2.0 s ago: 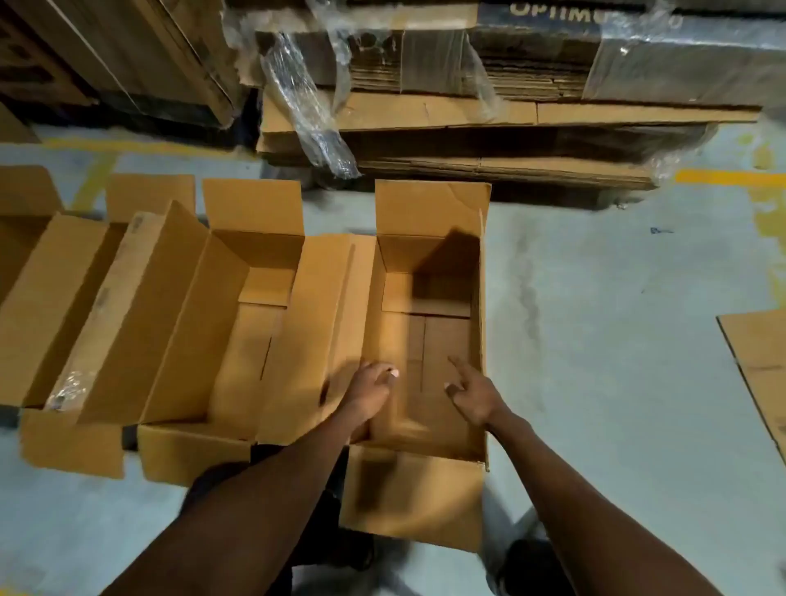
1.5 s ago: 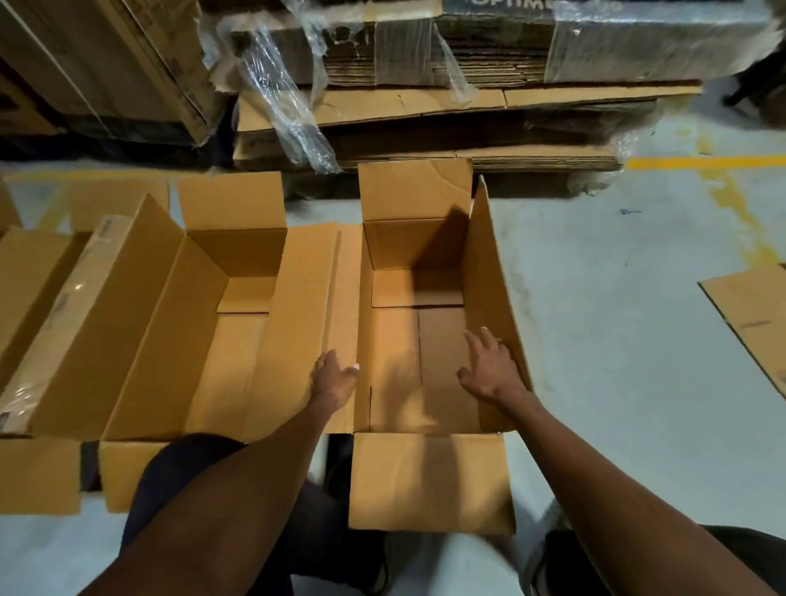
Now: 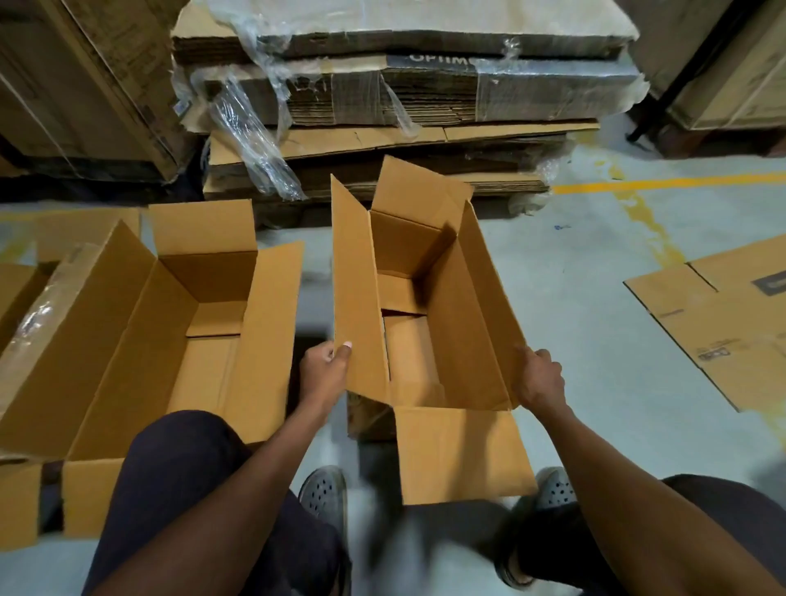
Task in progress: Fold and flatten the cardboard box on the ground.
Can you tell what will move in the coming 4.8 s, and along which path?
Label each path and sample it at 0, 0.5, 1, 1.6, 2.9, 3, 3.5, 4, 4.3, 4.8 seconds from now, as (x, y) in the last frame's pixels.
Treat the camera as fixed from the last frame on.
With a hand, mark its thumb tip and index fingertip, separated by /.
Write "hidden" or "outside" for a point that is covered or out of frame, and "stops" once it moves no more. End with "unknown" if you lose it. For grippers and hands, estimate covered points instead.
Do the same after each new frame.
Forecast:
brown boAt cardboard box: (424, 322) (476, 309) (488, 325) (479, 324) (481, 319) (485, 317) (483, 311) (476, 327) (474, 336) (469, 331)
left hand: (348, 341)/(352, 357) (452, 324)/(454, 336) (518, 340)/(518, 353) (386, 391)/(407, 416) (425, 359)/(426, 324) (438, 372)/(441, 303) (445, 388)/(431, 342) (421, 409)/(418, 385) (418, 411)/(409, 385) (423, 363)/(409, 362)
right hand: (517, 367)/(523, 346) (524, 413)/(515, 398) (518, 405)/(514, 403) (520, 391)/(539, 392) (521, 386)/(535, 396) (523, 382)/(540, 389) (520, 374)/(537, 381) (504, 402)/(516, 420) (504, 408)/(517, 422) (536, 378)/(544, 384)

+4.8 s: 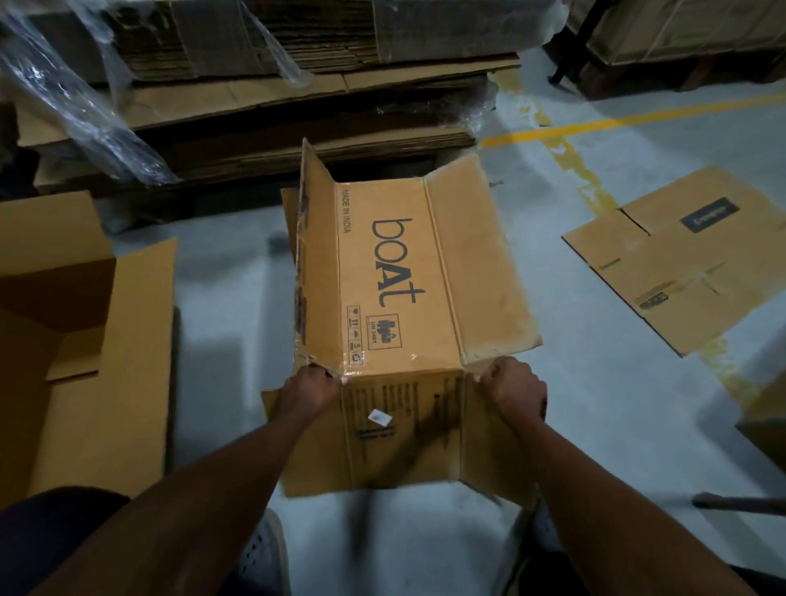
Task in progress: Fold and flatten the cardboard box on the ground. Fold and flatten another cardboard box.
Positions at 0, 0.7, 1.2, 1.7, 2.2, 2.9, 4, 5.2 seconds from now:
brown boAt cardboard box: (399, 326) (393, 339) (393, 342) (414, 339) stops
brown boAt cardboard box: (74, 362) (74, 362) (74, 362) (74, 362) (74, 362) (74, 362) outside (102, 413)
left hand: (347, 376)/(331, 375) (327, 439)/(304, 420) (326, 443)/(293, 425) (371, 442)/(340, 424) (314, 409)/(306, 403) outside outside outside/(17, 482)
right hand: (481, 372)/(490, 378) (470, 438)/(490, 416) (473, 453)/(504, 447) (486, 425)/(516, 417) (413, 394)/(409, 398) (96, 497)/(106, 470) (137, 481)/(125, 458) (63, 579)/(108, 507)

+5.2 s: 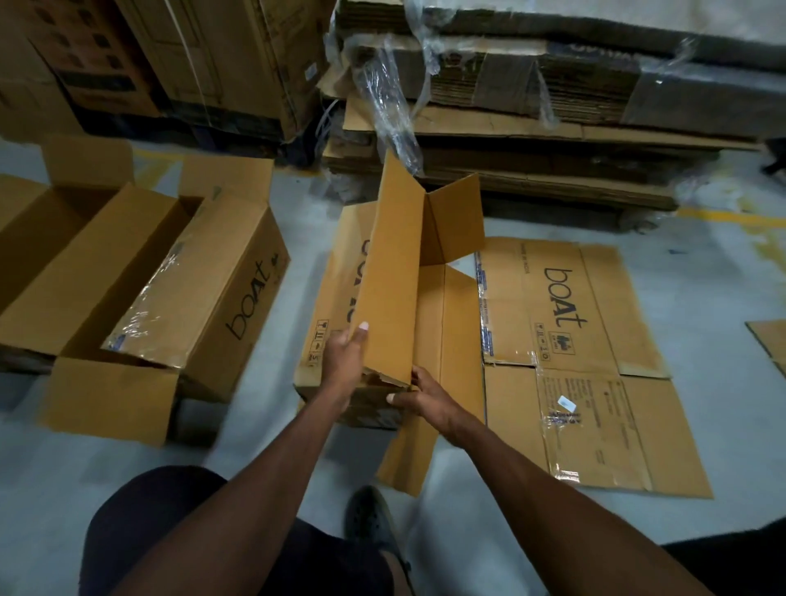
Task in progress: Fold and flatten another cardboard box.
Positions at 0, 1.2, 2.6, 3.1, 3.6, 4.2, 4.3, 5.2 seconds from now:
brown boAt cardboard box: (391, 313) (403, 318) (415, 316) (409, 314) (402, 315) (390, 314) (387, 314) (389, 328)
left hand: (365, 324)/(370, 330) (328, 386)/(335, 384) (350, 320)/(341, 314) (352, 385)/(329, 328) (358, 393)/(329, 325) (340, 349)/(332, 329) (336, 339)/(330, 325) (328, 398)/(292, 376)
right hand: (387, 397)/(399, 370) (438, 378)/(458, 384) (448, 385)/(457, 397) (441, 386)/(446, 385) (440, 389)/(451, 386) (432, 347)/(444, 359) (430, 344)/(440, 358) (451, 389)/(481, 384)

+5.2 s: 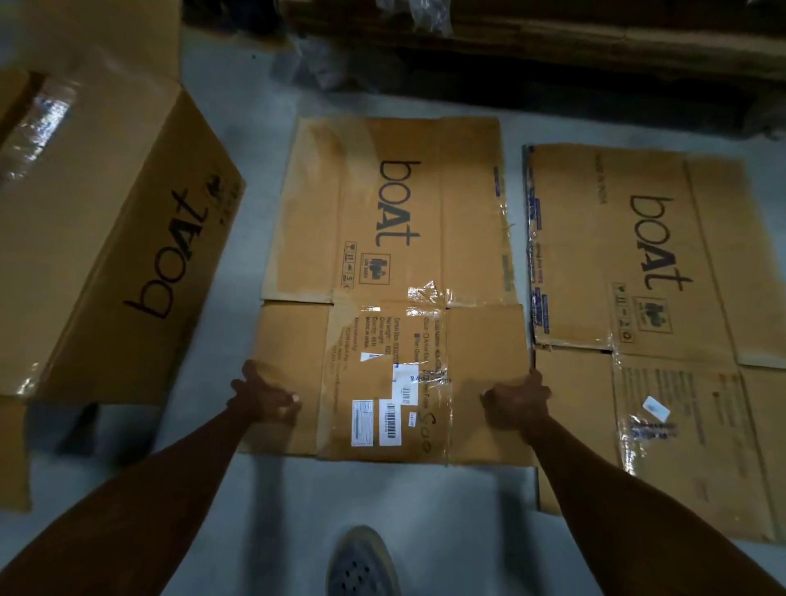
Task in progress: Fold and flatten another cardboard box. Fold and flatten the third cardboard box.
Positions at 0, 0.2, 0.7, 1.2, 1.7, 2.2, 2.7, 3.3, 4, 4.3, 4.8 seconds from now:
brown boAt cardboard box: (391, 289) (387, 293) (399, 289) (488, 284) (633, 321) (619, 335) (616, 340) (628, 312) stops
left hand: (300, 401)/(249, 366) (283, 371)/(252, 371) (306, 349)/(294, 337) (407, 378)/(405, 356) (641, 427)/(627, 400) (629, 414)/(607, 392) (607, 436)/(563, 389) (550, 330)/(544, 336) unknown
right hand: (482, 390)/(525, 378) (499, 362)/(506, 365) (512, 358)/(521, 347) (748, 423)/(727, 398) outside outside outside outside unknown

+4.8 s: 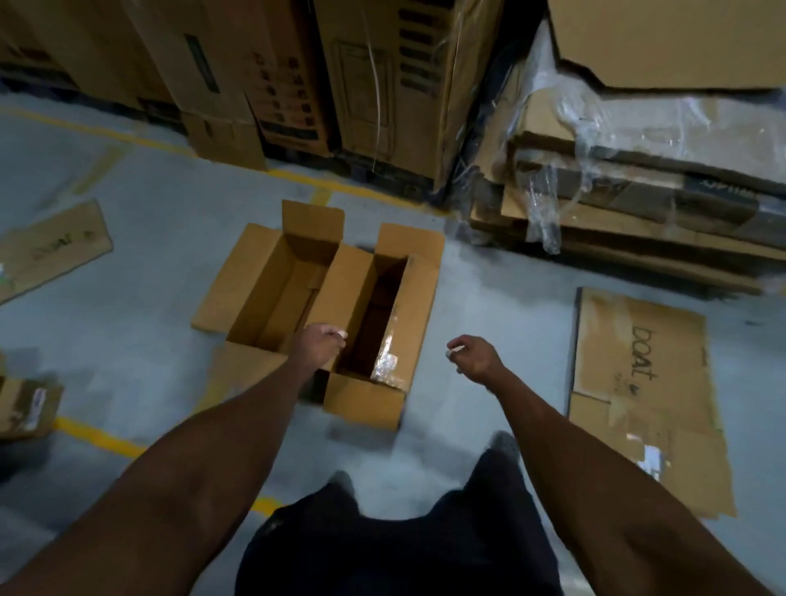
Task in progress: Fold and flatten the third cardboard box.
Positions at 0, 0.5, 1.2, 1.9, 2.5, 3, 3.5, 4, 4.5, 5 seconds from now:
brown boAt cardboard box: (378, 322) (378, 322) (378, 322) (379, 321) (408, 320) (435, 329) (450, 333) (458, 336) (464, 334) (463, 333)
left hand: (341, 336)/(343, 341) (308, 350)/(311, 354) (332, 353)/(321, 339) (320, 348)/(313, 342) (343, 350)/(341, 342) (388, 356)/(393, 361) (440, 384)/(445, 385) (454, 396)/(457, 397) (407, 414)/(394, 417) (404, 388)/(398, 382)
right hand: (447, 357)/(447, 354) (383, 374)/(389, 369) (362, 371)/(370, 359) (390, 376)/(392, 358) (462, 398)/(465, 391) (479, 410)/(480, 401) (480, 409)/(484, 411) (455, 409)/(477, 395) (469, 403)/(484, 400) (471, 400)/(485, 399)

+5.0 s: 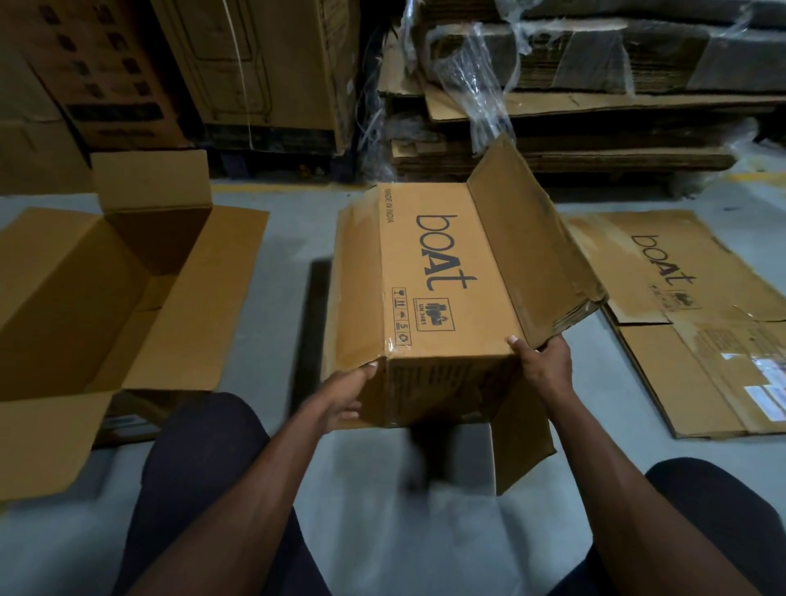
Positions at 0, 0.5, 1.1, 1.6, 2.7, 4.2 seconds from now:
brown boAt cardboard box: (436, 301) (451, 298) (447, 306) (450, 296) (446, 311) (427, 354)
left hand: (375, 365)/(361, 370) (411, 331)/(395, 285) (417, 320)/(389, 274) (416, 350)/(378, 290) (401, 337)/(382, 338) (355, 427)/(302, 406)
right hand: (511, 336)/(532, 329) (507, 340)/(526, 338) (508, 344)/(524, 343) (502, 330)/(522, 331) (528, 367)/(542, 357) unknown

